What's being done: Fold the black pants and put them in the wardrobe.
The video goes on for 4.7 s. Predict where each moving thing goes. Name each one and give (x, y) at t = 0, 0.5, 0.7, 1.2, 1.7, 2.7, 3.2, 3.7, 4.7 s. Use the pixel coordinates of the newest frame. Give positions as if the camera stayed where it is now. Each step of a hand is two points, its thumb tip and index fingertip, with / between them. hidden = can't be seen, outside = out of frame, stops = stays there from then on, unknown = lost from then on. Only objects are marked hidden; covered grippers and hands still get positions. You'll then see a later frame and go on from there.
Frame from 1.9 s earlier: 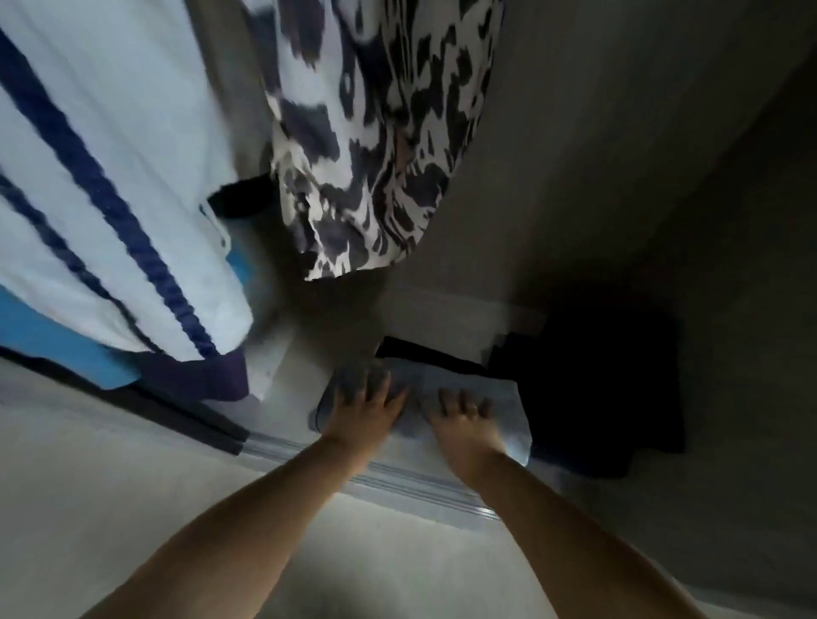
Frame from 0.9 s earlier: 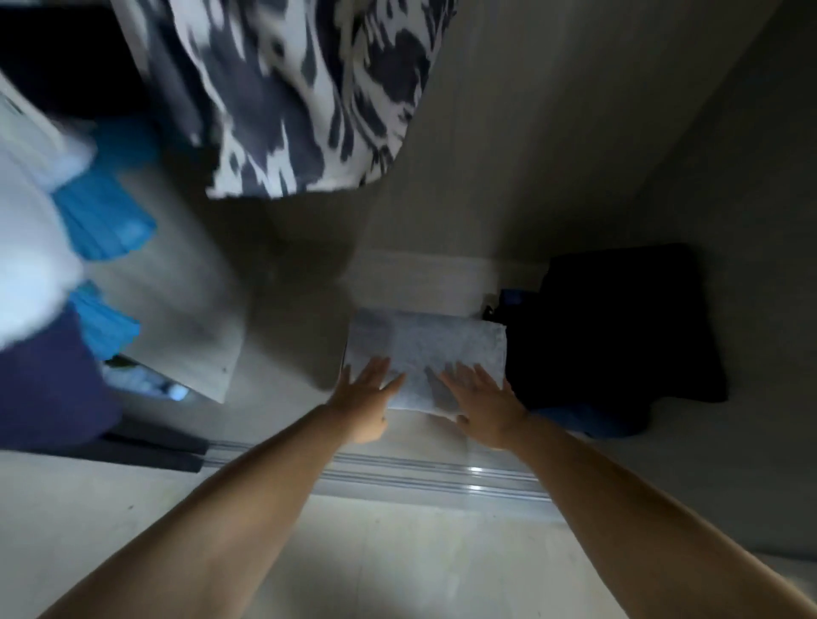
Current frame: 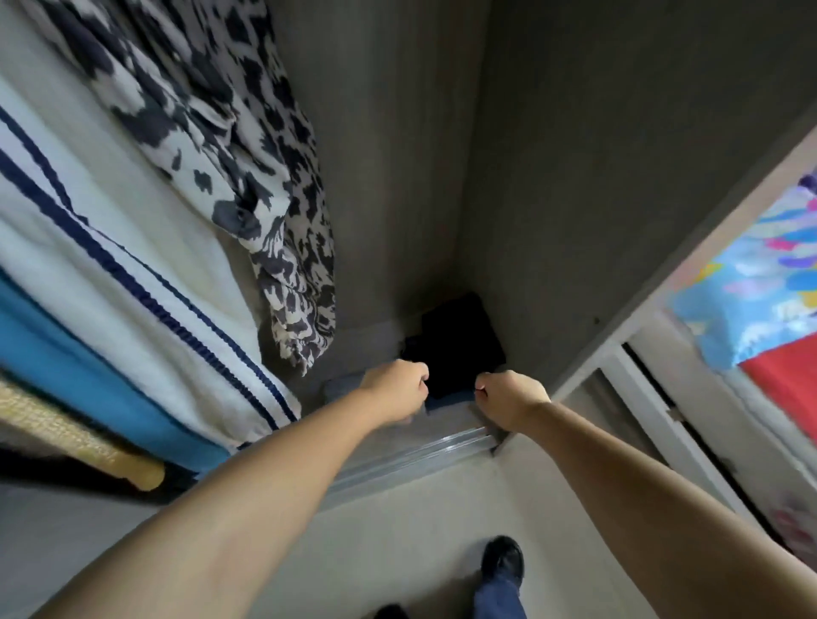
left hand: (419, 377)/(425, 380) (757, 430)/(746, 428) outside outside outside outside outside outside outside
right hand: (478, 387)/(478, 387) outside/(812, 484) outside outside outside outside outside outside outside

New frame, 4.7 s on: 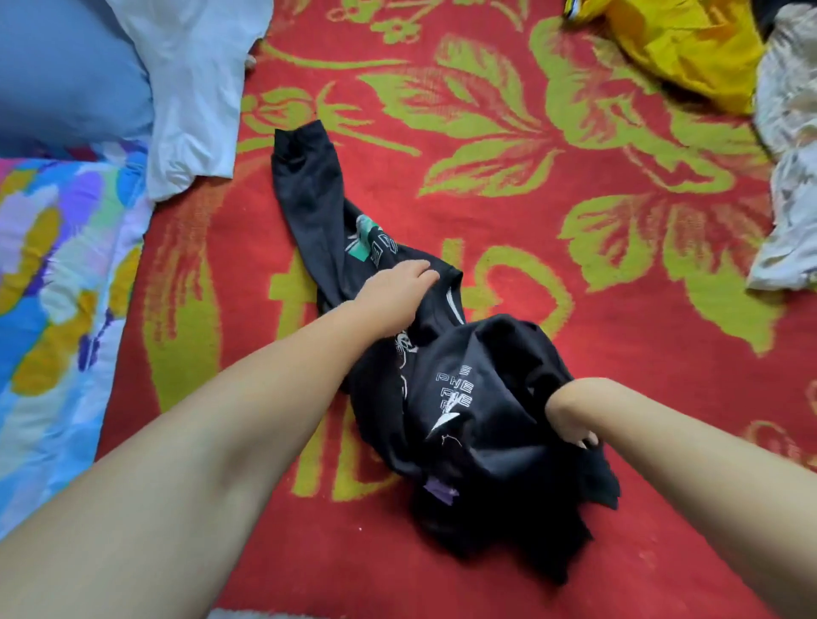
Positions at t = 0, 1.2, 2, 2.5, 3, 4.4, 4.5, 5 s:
black printed sweatshirt: (453, 396) (379, 328) outside hidden hidden hidden hidden hidden
right hand: (568, 431)/(570, 429) (463, 145)/(397, 119) unknown

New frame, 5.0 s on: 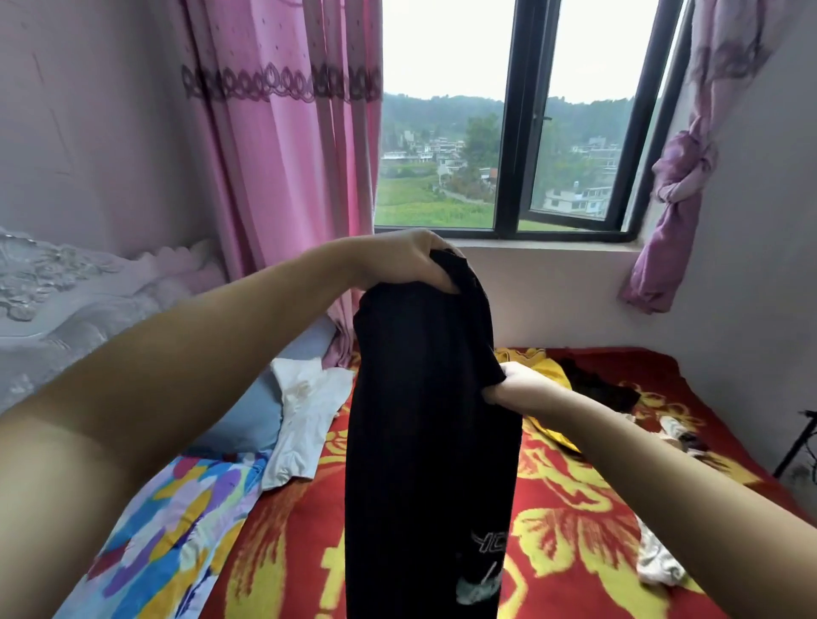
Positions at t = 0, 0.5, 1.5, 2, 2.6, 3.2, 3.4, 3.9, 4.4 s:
black printed sweatshirt: (431, 447) (413, 422) (470, 402) (439, 608) (446, 599) (443, 585) (429, 588) (440, 561) (441, 603)
left hand: (454, 292)/(468, 289) (388, 257)/(392, 254) (376, 373)/(387, 367) outside outside (478, 567)/(468, 559) (463, 566)/(455, 565) (483, 574)/(476, 579) outside
right hand: (484, 399)/(476, 403) (483, 416)/(480, 415) (592, 432)/(577, 406) outside (606, 567)/(606, 559) (492, 500)/(487, 494) (460, 481)/(468, 483) (483, 459)/(484, 451) (523, 554)/(526, 534)

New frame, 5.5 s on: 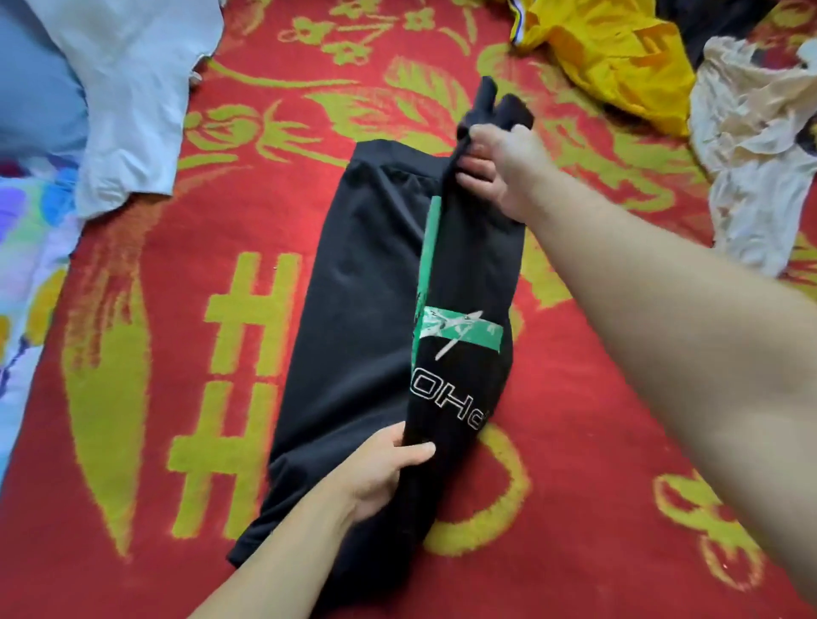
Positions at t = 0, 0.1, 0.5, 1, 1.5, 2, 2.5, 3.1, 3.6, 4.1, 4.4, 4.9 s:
black printed sweatshirt: (402, 351) (390, 361) (393, 342) (406, 399) (406, 323) (410, 320) (403, 404) (411, 411) (411, 417) (402, 341) stops
left hand: (442, 459)/(451, 439) (402, 452)/(406, 431) (268, 479)/(330, 448) (292, 591)/(360, 605) (326, 353)/(326, 361) (357, 457)/(369, 391) (322, 512)/(350, 528) (391, 527)/(391, 445) (330, 483)/(381, 441) (362, 332)/(357, 297) (386, 365)/(383, 325) (378, 404)/(389, 339)
right hand: (466, 142)/(477, 137) (405, 196)/(436, 168) (444, 516)/(384, 476) (526, 574)/(460, 537) (458, 369)/(474, 382) (466, 438)/(431, 379) (467, 518)/(454, 517) (434, 532)/(422, 445) (461, 478)/(418, 438) (414, 337)/(417, 296) (410, 352)/(415, 313) (457, 392)/(422, 337)

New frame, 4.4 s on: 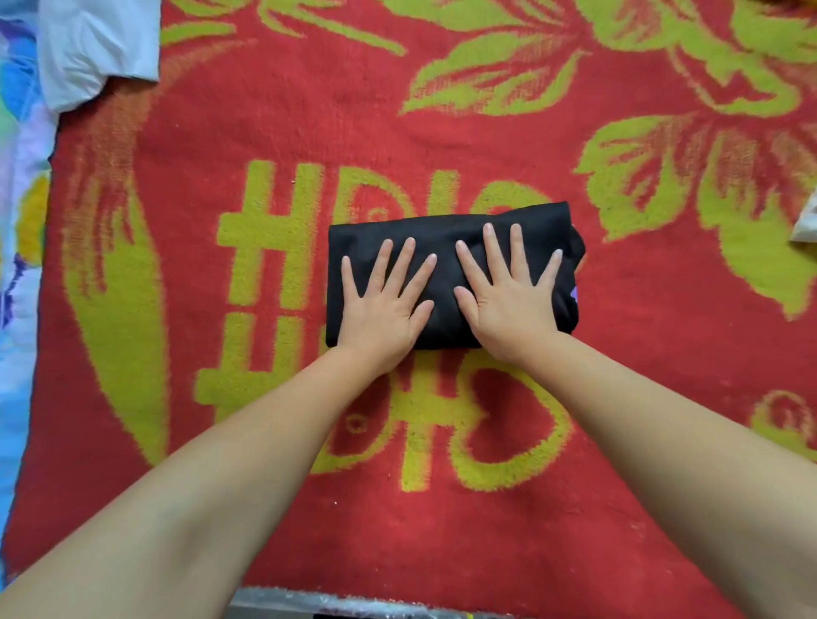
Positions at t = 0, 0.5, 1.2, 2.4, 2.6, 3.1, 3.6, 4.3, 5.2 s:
black printed sweatshirt: (449, 278) (449, 278) (399, 143) hidden hidden hidden outside outside outside
left hand: (429, 300)/(426, 254) (416, 340)/(435, 272) (301, 196)/(359, 83) unknown
right hand: (457, 287)/(462, 241) (504, 331)/(472, 270) (508, 185)/(432, 83) unknown

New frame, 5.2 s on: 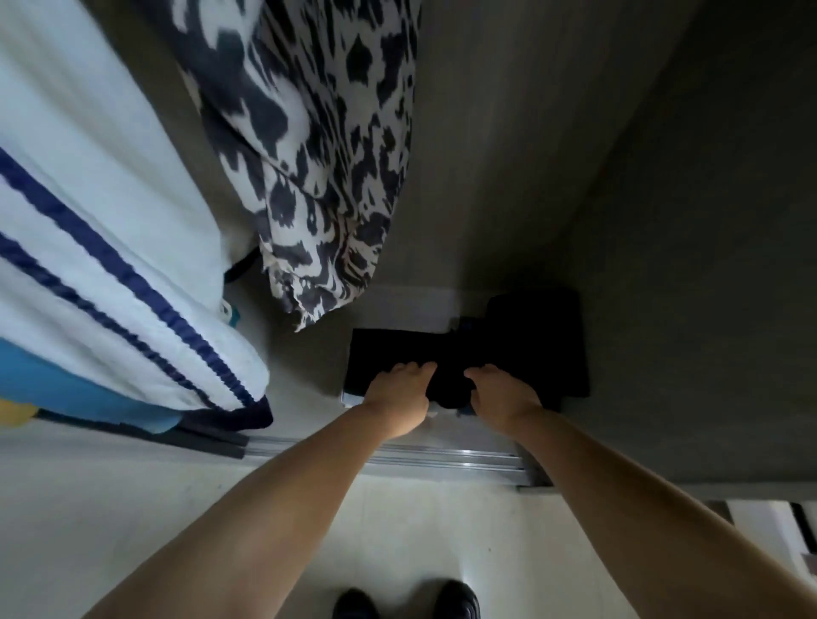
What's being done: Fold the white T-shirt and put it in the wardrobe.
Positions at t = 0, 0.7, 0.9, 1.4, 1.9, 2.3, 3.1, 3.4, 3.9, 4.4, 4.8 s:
left hand: (421, 393)/(432, 360) (711, 524)/(732, 499) outside unknown
right hand: (474, 389)/(467, 369) outside outside unknown

